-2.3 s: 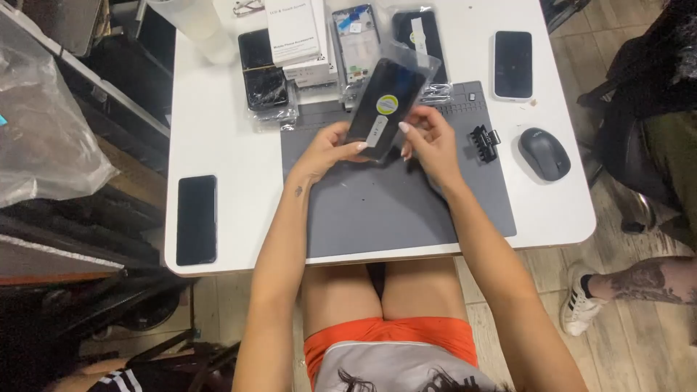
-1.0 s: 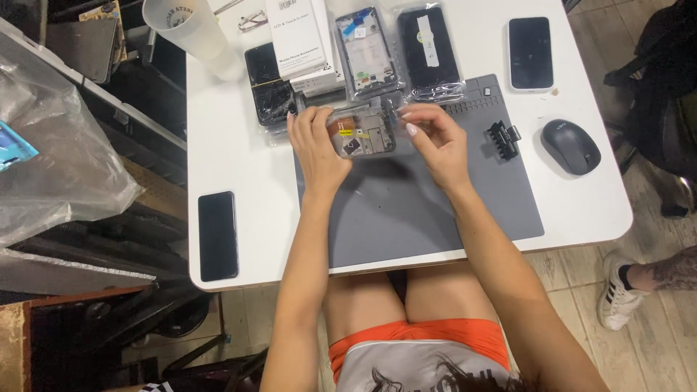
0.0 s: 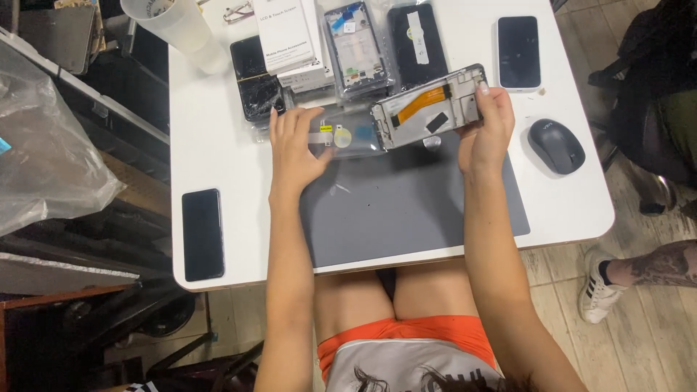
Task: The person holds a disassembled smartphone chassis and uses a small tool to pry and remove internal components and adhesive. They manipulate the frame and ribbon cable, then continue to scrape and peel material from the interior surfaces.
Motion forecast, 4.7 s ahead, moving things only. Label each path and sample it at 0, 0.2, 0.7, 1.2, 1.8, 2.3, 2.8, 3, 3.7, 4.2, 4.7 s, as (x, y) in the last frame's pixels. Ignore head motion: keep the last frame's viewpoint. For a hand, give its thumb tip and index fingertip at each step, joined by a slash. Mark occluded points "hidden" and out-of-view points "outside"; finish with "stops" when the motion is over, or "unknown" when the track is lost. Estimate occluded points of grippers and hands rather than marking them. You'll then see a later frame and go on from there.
smartphone chassis with orange ribbon cable: (429, 109) (445, 109) (417, 109) (347, 134) (327, 144) (326, 153) (340, 159) (342, 159) (345, 153) (352, 152) (356, 163)
clear plastic bag with stickers: (332, 135) (341, 141) (351, 155) stops
small flat metal pry tool: (432, 143) hidden hidden hidden (436, 143) (437, 142) (438, 142) (443, 138) (386, 150) (393, 145) (393, 147)
left hand: (332, 152)/(322, 111) (343, 165)/(333, 117) (377, 184)/(366, 131) (343, 142)/(333, 121) (317, 127)/(335, 142) (317, 132)/(341, 162) (333, 141)/(342, 135) (333, 142)/(343, 134) (360, 131)/(355, 135) (375, 129)/(363, 142) (376, 142)/(373, 151)
right hand: (482, 86)/(481, 99) (497, 82)/(492, 92) (467, 89)/(462, 96) (412, 112)/(403, 127) (427, 153)/(433, 138) (428, 149)/(437, 136) (434, 149)/(438, 138) (439, 146)/(440, 134) (383, 148)/(386, 138) (385, 143)/(388, 149) (388, 146)/(390, 163)

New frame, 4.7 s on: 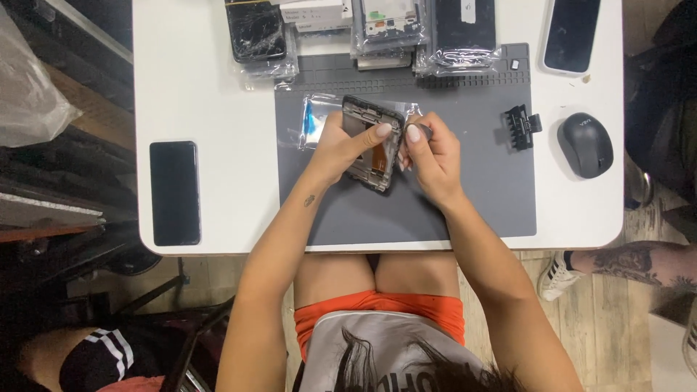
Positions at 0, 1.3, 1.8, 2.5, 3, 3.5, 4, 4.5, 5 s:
smartphone chassis with orange ribbon cable: (370, 144) (366, 146) (367, 137) (375, 149) (373, 149) (373, 151) (369, 152) (373, 157) (377, 162)
small flat metal pry tool: (415, 127) (426, 129) (412, 130) (420, 134) (417, 139) (417, 145) (418, 157) (420, 162) (419, 166)
left hand: (399, 123)/(391, 131) (391, 133)/(352, 118) (394, 134)/(387, 117) (400, 141)/(399, 133) (401, 143)/(396, 137) (401, 148)/(396, 140) (402, 159)/(397, 146) (406, 165)/(399, 152) (408, 169)/(405, 157)
right hand: (411, 127)/(408, 146) (430, 125)/(420, 144) (417, 128)/(407, 126) (416, 131)/(407, 150) (417, 135)/(410, 152) (416, 141)/(411, 160) (420, 155)/(413, 175) (425, 158)/(413, 178) (420, 160)/(412, 183)

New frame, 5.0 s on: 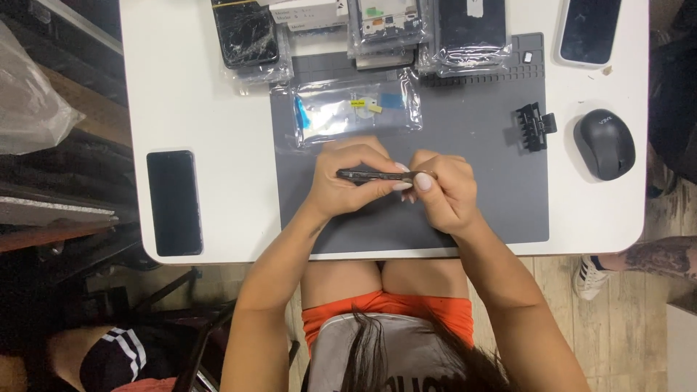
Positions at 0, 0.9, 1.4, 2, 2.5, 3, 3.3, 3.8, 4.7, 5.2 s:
small flat metal pry tool: (419, 177) (420, 174) (424, 176) (415, 167) (413, 163) (417, 164) (419, 165) (420, 167) stops
left hand: (408, 182)/(403, 170) (410, 186)/(405, 173) (406, 182)/(401, 171) (402, 165)/(393, 157) (399, 162)/(392, 156) (402, 166)/(396, 158) (402, 168)/(396, 158) (400, 167)/(396, 159) (407, 168)/(405, 161) (408, 169)/(406, 162)
right hand: (420, 172)/(412, 195) (420, 172)/(418, 195) (420, 175)/(420, 197) (411, 163)/(411, 159) (413, 159)/(410, 157) (418, 158)/(418, 156) (421, 162)/(421, 160) (423, 168)/(421, 167) (426, 164)/(420, 170) (427, 167)/(424, 165)

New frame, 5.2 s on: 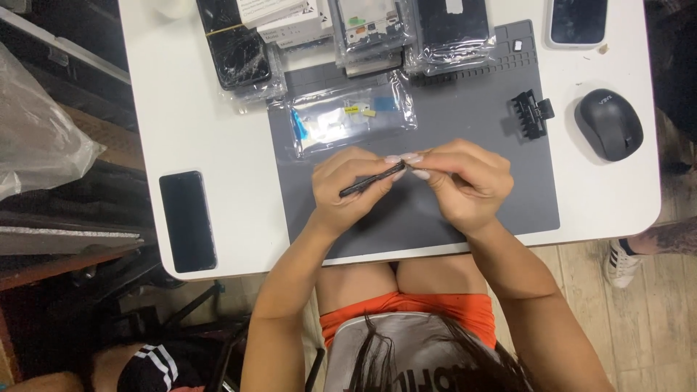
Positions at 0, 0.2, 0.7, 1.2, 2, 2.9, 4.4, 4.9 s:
smartphone chassis with orange ribbon cable: (371, 180) (372, 181) (372, 181) (373, 180) (375, 182) (376, 183) (379, 176) (391, 173)
small flat metal pry tool: (414, 168) (414, 168) (412, 171) (417, 167) (414, 172) (413, 174) (420, 162) (432, 154)
left hand: (400, 168)/(397, 162) (400, 169)/(397, 163) (400, 168)/(398, 164) (399, 168)/(399, 162) (400, 170)/(398, 166) (401, 170)/(398, 167) (411, 172)/(398, 145) (404, 178)/(410, 125)
right hand: (417, 164)/(415, 163) (416, 164)/(414, 164) (413, 167)/(411, 169) (415, 164)/(412, 160) (417, 164)/(415, 168) (416, 166)/(413, 172) (421, 159)/(422, 158) (438, 147)/(432, 169)

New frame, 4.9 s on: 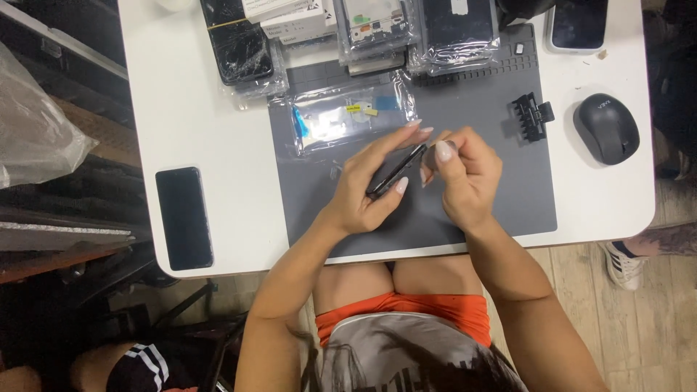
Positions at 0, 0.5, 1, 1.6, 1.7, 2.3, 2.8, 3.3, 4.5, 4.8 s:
smartphone chassis with orange ribbon cable: (396, 172) (406, 180) (406, 185) (410, 193) (410, 193) (406, 193) (400, 183) (378, 163) (375, 168) (373, 170)
small flat metal pry tool: (437, 154) (429, 162) (424, 179) (429, 180) (429, 180) (423, 184) (430, 153) (416, 156) stops
left hand: (409, 177)/(416, 123) (419, 219)/(424, 126) (428, 233)/(424, 136) (427, 229)/(426, 142) (428, 229)/(428, 144) (423, 227)/(423, 141) (422, 217)/(408, 129) (404, 164)/(393, 138) (402, 163)/(396, 153) (400, 162)/(396, 152)
right hand: (444, 146)/(436, 169) (431, 153)/(433, 197) (425, 166)/(434, 215) (427, 166)/(438, 217) (428, 167)/(439, 217) (426, 172)/(431, 219) (434, 143)/(423, 172) (414, 155)/(414, 150) (425, 152)/(424, 147) (417, 153)/(417, 154)

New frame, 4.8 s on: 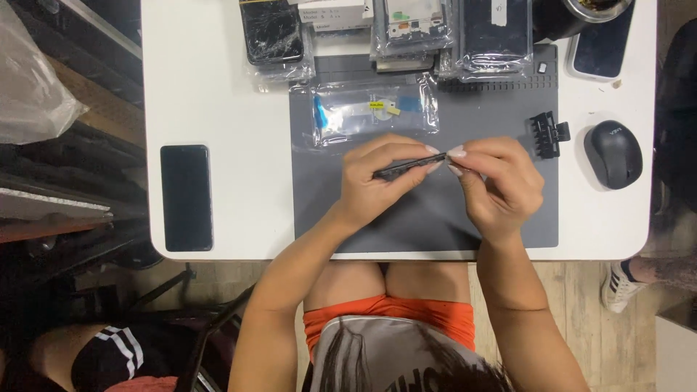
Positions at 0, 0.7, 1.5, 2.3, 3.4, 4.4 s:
smartphone chassis with orange ribbon cable: (408, 167) (415, 174) (422, 184) (424, 185) (432, 191) (431, 200)
small flat metal pry tool: (452, 160) (453, 169) (460, 178) (450, 178) (475, 178) (461, 193)
left hand: (435, 162)/(436, 151) (438, 170)/(442, 159) (445, 180)/(444, 172) (448, 180)/(449, 168) (448, 189)/(445, 180) (452, 210)/(448, 198)
right hand: (454, 155)/(454, 155) (453, 166)/(457, 175) (483, 168)/(466, 176) (461, 169)/(450, 184) (489, 162)/(482, 172) (460, 182)/(484, 210)

